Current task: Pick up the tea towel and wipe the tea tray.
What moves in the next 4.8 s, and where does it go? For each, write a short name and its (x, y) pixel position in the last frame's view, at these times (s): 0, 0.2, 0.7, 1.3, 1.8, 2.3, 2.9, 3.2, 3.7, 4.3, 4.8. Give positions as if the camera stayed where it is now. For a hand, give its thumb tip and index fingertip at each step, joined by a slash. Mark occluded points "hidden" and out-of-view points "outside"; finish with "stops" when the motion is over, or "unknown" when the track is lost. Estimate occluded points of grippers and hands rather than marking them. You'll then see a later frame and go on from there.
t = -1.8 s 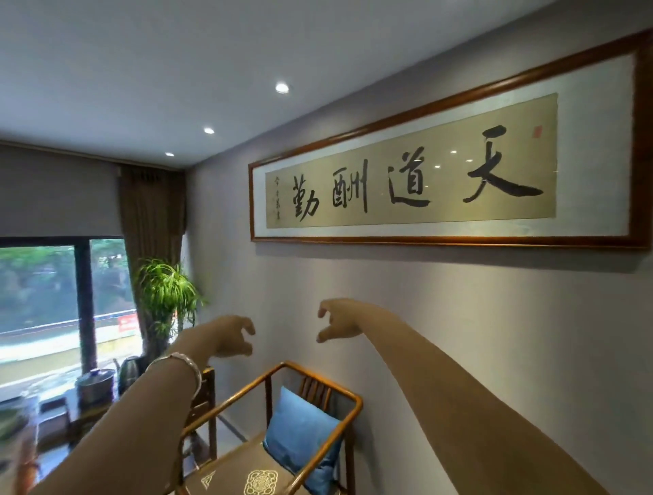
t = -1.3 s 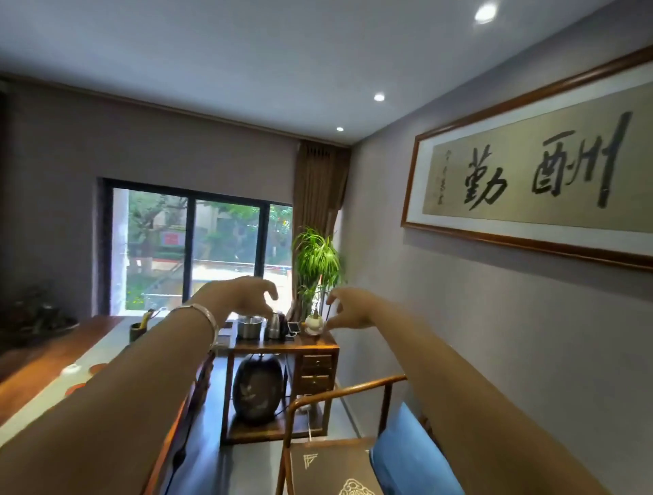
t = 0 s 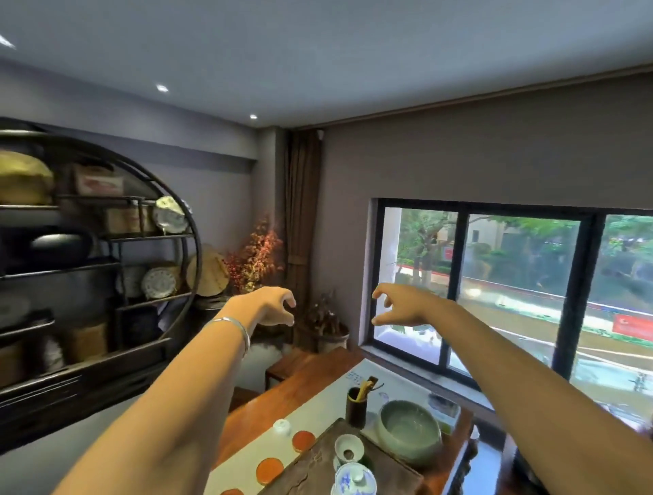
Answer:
left hand: (293, 320)/(294, 305) (287, 321)/(285, 306) (178, 435)/(175, 416) outside outside outside outside outside outside outside outside
right hand: (372, 321)/(374, 297) (346, 314)/(344, 295) (244, 400)/(234, 374) outside outside outside outside outside outside outside outside

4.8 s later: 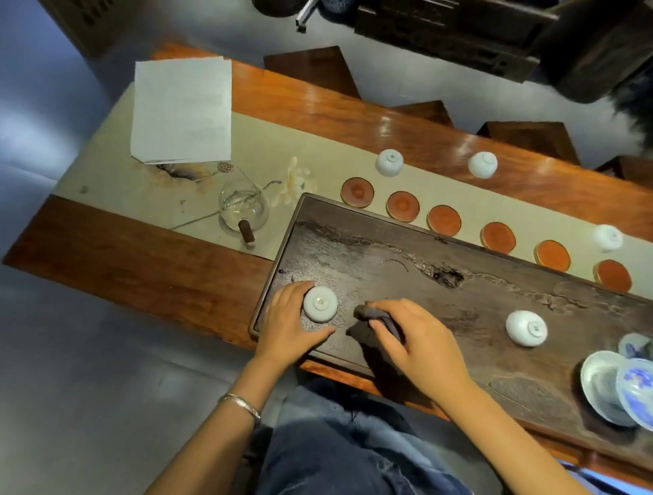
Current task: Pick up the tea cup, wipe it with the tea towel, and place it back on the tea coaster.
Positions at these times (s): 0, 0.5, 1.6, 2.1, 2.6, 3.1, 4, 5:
dark grey tea towel: (375, 327) (371, 316) (474, 309) (522, 295) (562, 320) (557, 328) (610, 324) (624, 340)
small white tea cup: (320, 304) (319, 304) (447, 307) (493, 294) (514, 319) (524, 322) (545, 329) (536, 309)
left hand: (335, 328)/(313, 283) (329, 323)/(314, 286) (458, 332)/(454, 291) (506, 316)/(496, 272) (527, 347)/(516, 298) (534, 339)/(519, 310) (555, 358)/(547, 295) (539, 336)/(536, 273)
right hand: (372, 324)/(366, 309) (368, 315)/(365, 300) (466, 310)/(460, 292) (513, 300)/(501, 273) (540, 321)/(520, 305) (540, 333)/(521, 308) (572, 306)/(572, 298) (570, 322)/(574, 325)

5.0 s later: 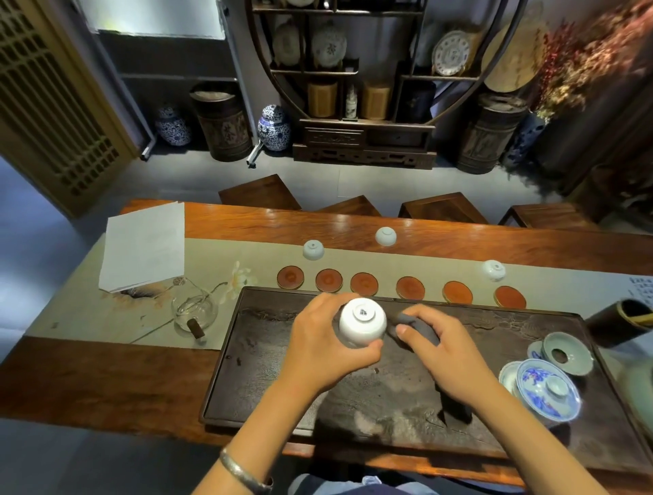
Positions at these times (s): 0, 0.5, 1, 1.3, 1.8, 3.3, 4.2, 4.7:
dark grey tea towel: (420, 329) (408, 309) (389, 329) (394, 347) (420, 327) (445, 393) (437, 397) (430, 395)
small white tea cup: (362, 322) (377, 336) (362, 332) (365, 346) (371, 340) (396, 345) (390, 326) (373, 331)
left hand: (378, 342)/(365, 299) (392, 359)/(382, 323) (377, 353)/(369, 318) (378, 368)/(375, 325) (387, 362)/(375, 314) (401, 372)/(404, 306) (397, 358)/(382, 309) (390, 359)/(379, 302)
right hand: (394, 326)/(391, 327) (387, 313)/(382, 304) (376, 330)/(367, 316) (386, 349)/(368, 341) (397, 325)/(391, 320) (419, 334)/(391, 333) (416, 328)/(389, 321) (396, 324)/(381, 328)

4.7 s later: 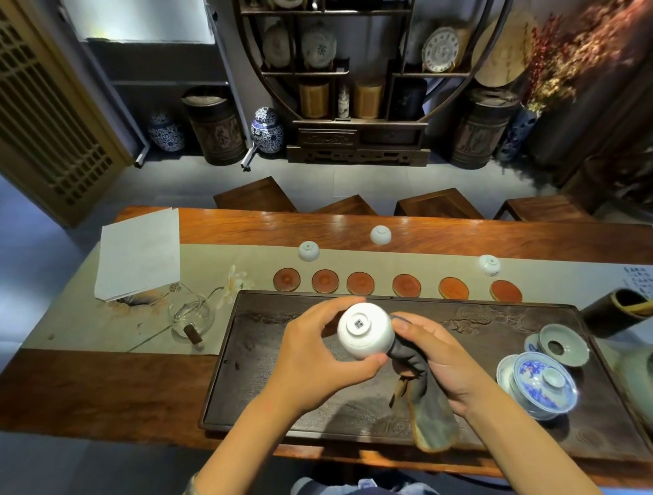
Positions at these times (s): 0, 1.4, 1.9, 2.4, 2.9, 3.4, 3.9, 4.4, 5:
dark grey tea towel: (423, 393) (426, 347) (425, 390) (430, 399) (442, 410) (434, 335) (427, 362) (428, 388) (405, 346)
small white tea cup: (365, 331) (365, 328) (393, 351) (388, 336) (388, 349) (370, 333) (391, 368) (385, 367) (355, 342)
left hand: (382, 358)/(370, 302) (390, 349)/(381, 312) (414, 376)/(402, 316) (412, 361)/(394, 316) (402, 381)/(390, 308) (394, 359)/(380, 314) (403, 393)/(401, 338) (399, 400)/(387, 333) (379, 363)/(369, 328)
right hand: (388, 323)/(374, 327) (397, 331)/(395, 330) (395, 317)/(383, 321) (403, 313)/(380, 319) (398, 319)/(388, 338) (400, 315)/(405, 325) (387, 316)/(387, 321) (391, 327)/(396, 347) (380, 337)/(383, 350)

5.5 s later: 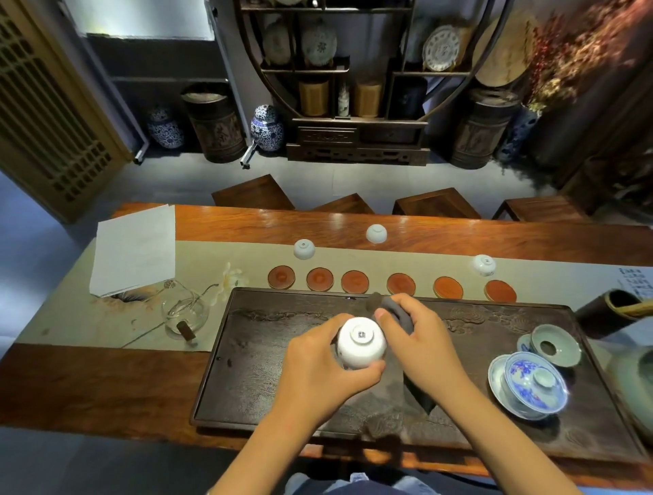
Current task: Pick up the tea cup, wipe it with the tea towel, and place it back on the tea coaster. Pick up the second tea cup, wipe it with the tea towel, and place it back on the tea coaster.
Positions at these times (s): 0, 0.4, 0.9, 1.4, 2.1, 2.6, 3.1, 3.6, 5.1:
dark grey tea towel: (401, 322) (422, 374) (425, 365) (424, 340) (425, 333) (397, 348) (335, 296) (315, 280) (387, 317)
small white tea cup: (361, 343) (382, 336) (371, 332) (369, 333) (380, 337) (334, 307) (261, 269) (269, 267) (280, 272)
left hand: (383, 364)/(371, 327) (408, 359)/(393, 322) (395, 356)/(372, 314) (390, 353)/(369, 313) (399, 364)/(378, 310) (356, 326)/(333, 292) (277, 280)/(260, 259) (280, 277)/(269, 264) (347, 306)/(338, 281)
right hand: (377, 311)/(376, 317) (402, 310)/(410, 332) (399, 310)/(408, 333) (403, 314)/(415, 333) (393, 302)/(395, 312) (371, 331)/(374, 342) (320, 280)/(317, 284) (306, 266)/(303, 270) (374, 308)/(372, 315)

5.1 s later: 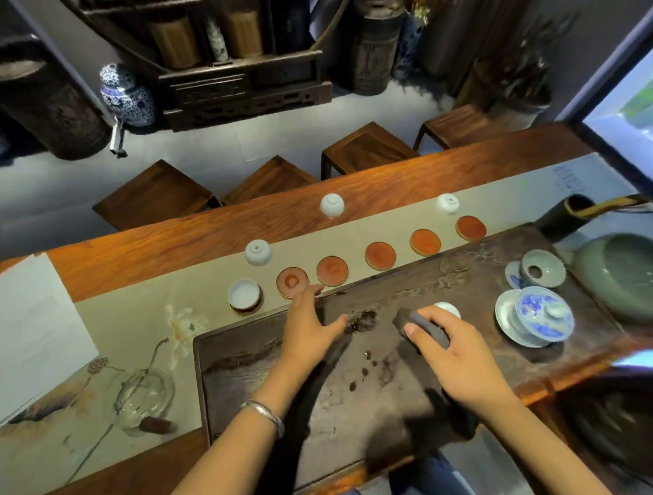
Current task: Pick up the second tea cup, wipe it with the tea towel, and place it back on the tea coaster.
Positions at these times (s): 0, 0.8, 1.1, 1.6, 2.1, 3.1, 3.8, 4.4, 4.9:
dark grey tea towel: (426, 332) (556, 286) (546, 276) (521, 279) (481, 317) (429, 321) (451, 304) (464, 302) (464, 313)
small white tea cup: (447, 312) (447, 312) (444, 319) (437, 316) (423, 323) (396, 329) (403, 336) (392, 348) (385, 348)
left hand: (348, 313)/(323, 284) (466, 330)/(434, 302) (459, 334)/(431, 306) (452, 332)/(428, 302) (443, 344)/(420, 302) (424, 347)/(395, 300) (435, 356)/(401, 313) (424, 368)/(387, 322) (418, 367)/(389, 326)
right hand: (405, 325)/(407, 335) (529, 282)/(535, 286) (522, 273)/(525, 278) (498, 274)/(499, 278) (461, 292)/(449, 298) (415, 325)/(398, 309) (438, 316)/(414, 287) (443, 307)/(423, 300) (439, 321)/(424, 318)

